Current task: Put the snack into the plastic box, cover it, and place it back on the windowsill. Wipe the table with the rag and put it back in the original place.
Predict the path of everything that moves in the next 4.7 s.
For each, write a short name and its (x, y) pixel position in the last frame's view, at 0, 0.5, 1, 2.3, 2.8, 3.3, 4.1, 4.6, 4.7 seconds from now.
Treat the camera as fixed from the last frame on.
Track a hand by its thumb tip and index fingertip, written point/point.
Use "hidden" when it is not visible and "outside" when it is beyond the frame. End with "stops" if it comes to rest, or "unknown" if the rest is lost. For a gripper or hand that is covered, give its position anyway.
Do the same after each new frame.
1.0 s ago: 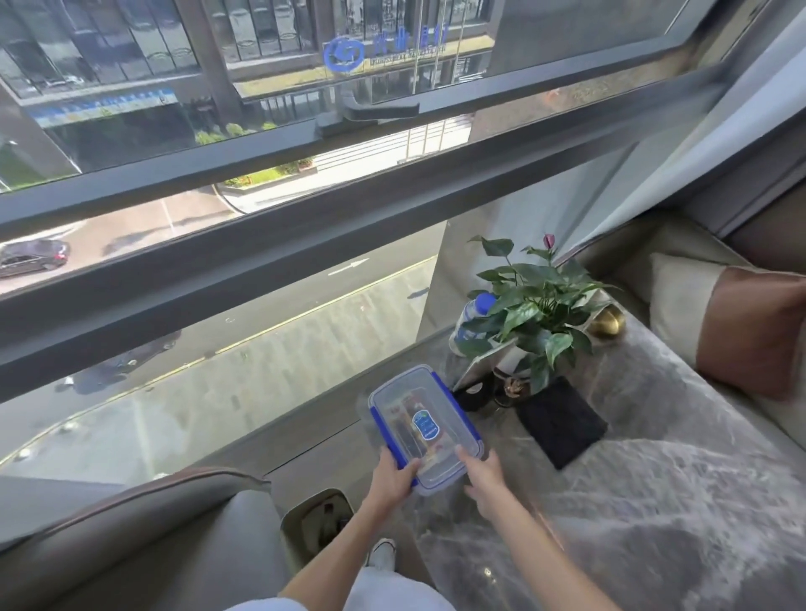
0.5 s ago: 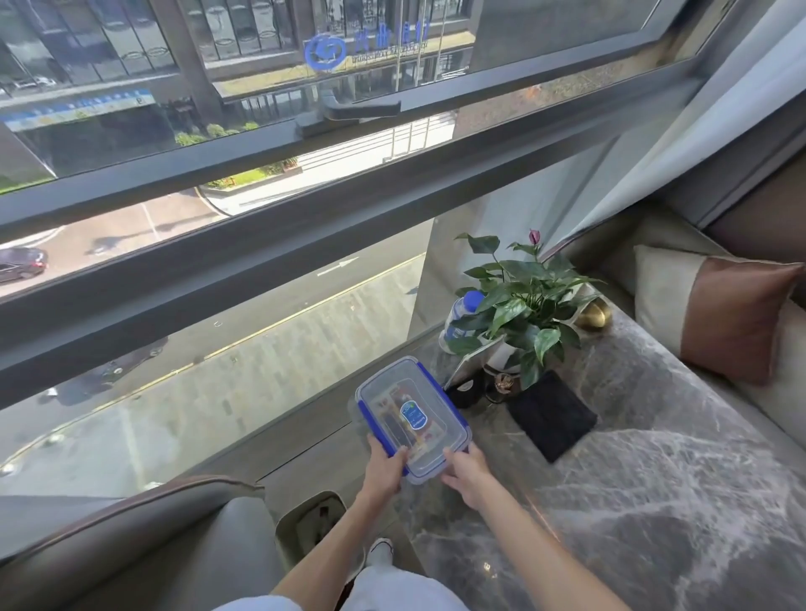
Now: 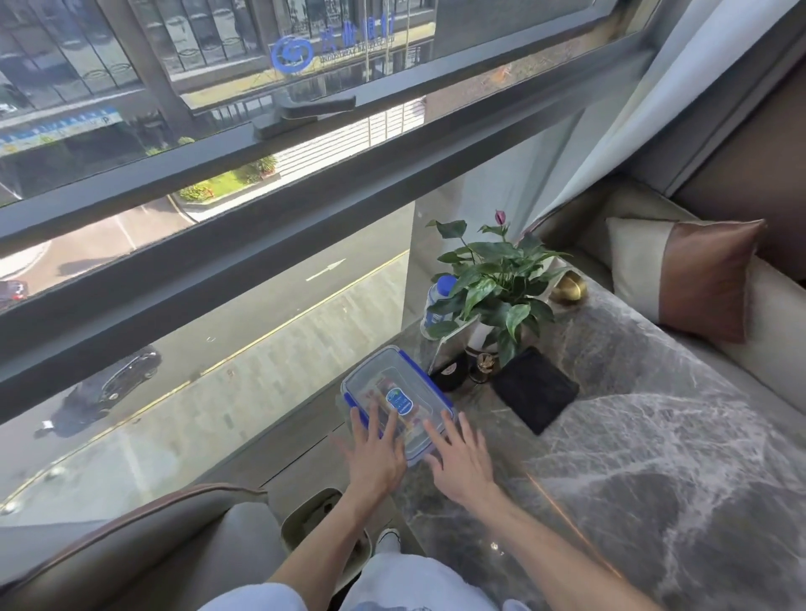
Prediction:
dark gray folded rag: (535, 389) (535, 389) (535, 389) (579, 397) (745, 521) outside outside outside outside
left hand: (401, 435)/(392, 405) (404, 444)/(400, 414) (512, 437)/(501, 449) (591, 389)/(579, 378) (785, 599)/(779, 575) outside (734, 540)/(740, 510) (729, 534)/(735, 501) (729, 533)/(733, 500)
right hand: (427, 453)/(429, 414) (441, 450)/(442, 415) (603, 449)/(598, 457) (599, 396)/(583, 403) unknown

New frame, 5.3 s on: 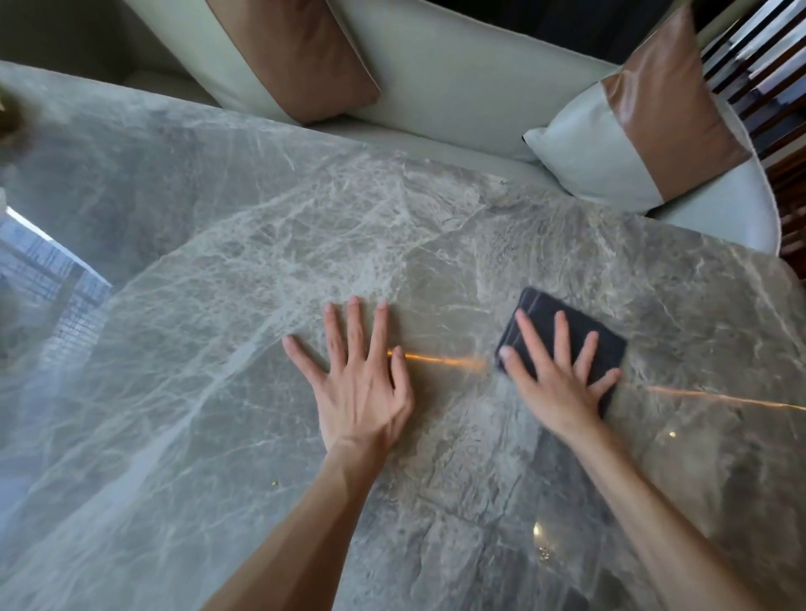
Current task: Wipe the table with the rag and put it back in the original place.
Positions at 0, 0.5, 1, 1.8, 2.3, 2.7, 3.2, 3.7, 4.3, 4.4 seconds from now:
dark gray folded rag: (560, 350) (543, 384) (518, 401) (571, 350) (447, 416) outside outside outside outside outside
left hand: (395, 350)/(379, 303) (391, 361)/(377, 310) (382, 365)/(373, 306) (389, 352)/(372, 306) (352, 343)/(322, 296) (372, 498)/(333, 440) outside outside outside outside
right hand: (505, 349)/(521, 313) (488, 407)/(497, 356) (470, 440)/(472, 384) (521, 360)/(528, 318) (434, 480)/(400, 430) outside (668, 494)/(447, 609) outside outside (40, 333)/outside

